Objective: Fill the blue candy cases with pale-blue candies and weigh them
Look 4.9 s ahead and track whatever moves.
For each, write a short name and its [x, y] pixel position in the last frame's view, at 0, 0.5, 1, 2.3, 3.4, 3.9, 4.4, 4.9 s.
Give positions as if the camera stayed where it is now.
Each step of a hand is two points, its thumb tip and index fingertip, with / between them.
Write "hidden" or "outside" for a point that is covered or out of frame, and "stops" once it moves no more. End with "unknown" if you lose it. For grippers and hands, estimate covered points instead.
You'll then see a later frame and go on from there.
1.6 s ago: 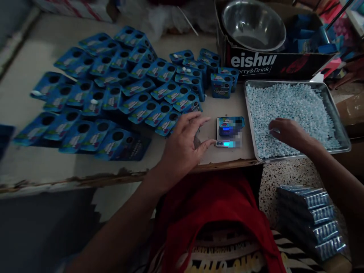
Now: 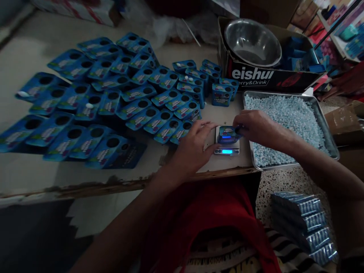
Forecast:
left hand: [218, 143]/[218, 125] [218, 137]/[220, 117] [216, 136]/[218, 118] [211, 137]/[214, 121] [214, 137]/[219, 127] [219, 139]/[227, 118] [228, 140]/[232, 122] [229, 138]/[233, 117]
right hand: [245, 126]/[237, 129] [267, 145]/[264, 144] [258, 134]/[259, 130] [271, 137]/[268, 135] [238, 124]/[241, 121] [272, 129]/[273, 130] [238, 129]/[242, 122] [278, 100]/[283, 106]

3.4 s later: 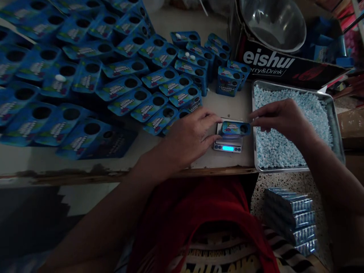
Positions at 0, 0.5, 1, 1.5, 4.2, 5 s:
left hand: [217, 133]/[223, 122] [222, 135]/[234, 113] [232, 137]/[238, 117] [233, 135]/[240, 111] unknown
right hand: [247, 123]/[250, 118] [283, 131]/[283, 132] [247, 129]/[251, 120] [298, 99]/[301, 106] [255, 131]/[257, 127] [247, 127]/[238, 134]

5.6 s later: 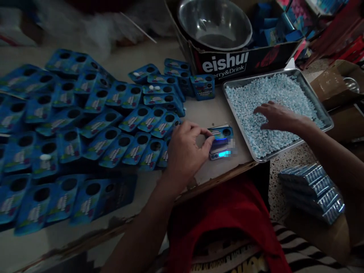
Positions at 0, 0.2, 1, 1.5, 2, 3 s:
left hand: [210, 136]/[210, 135] [219, 130]/[218, 128] [196, 135]/[191, 129] [182, 138]/[180, 131] [182, 140]/[178, 131] [213, 144]/[200, 119]
right hand: [260, 125]/[252, 116] [260, 133]/[254, 123] [251, 123]/[255, 120] [233, 132]/[228, 136] [227, 133]/[217, 132] [239, 125]/[241, 122]

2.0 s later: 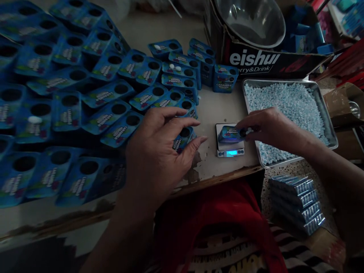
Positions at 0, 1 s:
left hand: [201, 133]/[199, 123] [226, 143]/[221, 114]
right hand: [243, 135]/[233, 131] [259, 130]/[259, 126]

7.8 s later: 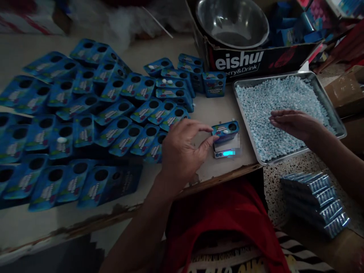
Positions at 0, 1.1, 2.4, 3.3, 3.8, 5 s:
left hand: [214, 135]/[213, 132] [214, 129]/[210, 123] [217, 142]/[209, 122] [223, 125]/[225, 125] [200, 137]/[199, 136] [222, 154]/[222, 153]
right hand: [271, 119]/[272, 114] [252, 126]/[253, 123] [265, 128]/[264, 127] [227, 131]/[229, 129] [236, 124]/[229, 132] [233, 117]/[234, 122]

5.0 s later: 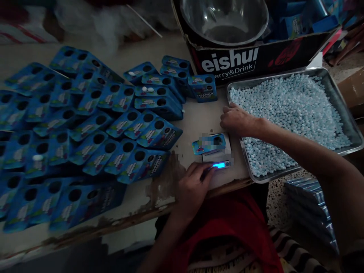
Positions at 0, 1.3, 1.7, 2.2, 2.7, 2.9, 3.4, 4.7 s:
blue candy case: [209, 145] [217, 143] [216, 141] [213, 143] stops
handful of pale-blue candies: hidden hidden hidden [293, 124] [280, 119] [248, 116] [217, 132] [221, 131]
left hand: [212, 167]/[213, 165] [217, 132]/[221, 128] [216, 141]/[222, 133] [197, 150]/[189, 135] [202, 151]/[194, 138] [195, 152]/[188, 140] [180, 155]/[174, 144] [190, 158]/[183, 145]
right hand: [228, 123]/[229, 129] [225, 137]/[223, 130] [256, 145]/[253, 139] [284, 114]/[290, 125] [276, 98]/[275, 116] [232, 90]/[235, 109] [205, 85]/[207, 110] [207, 147]/[216, 138]

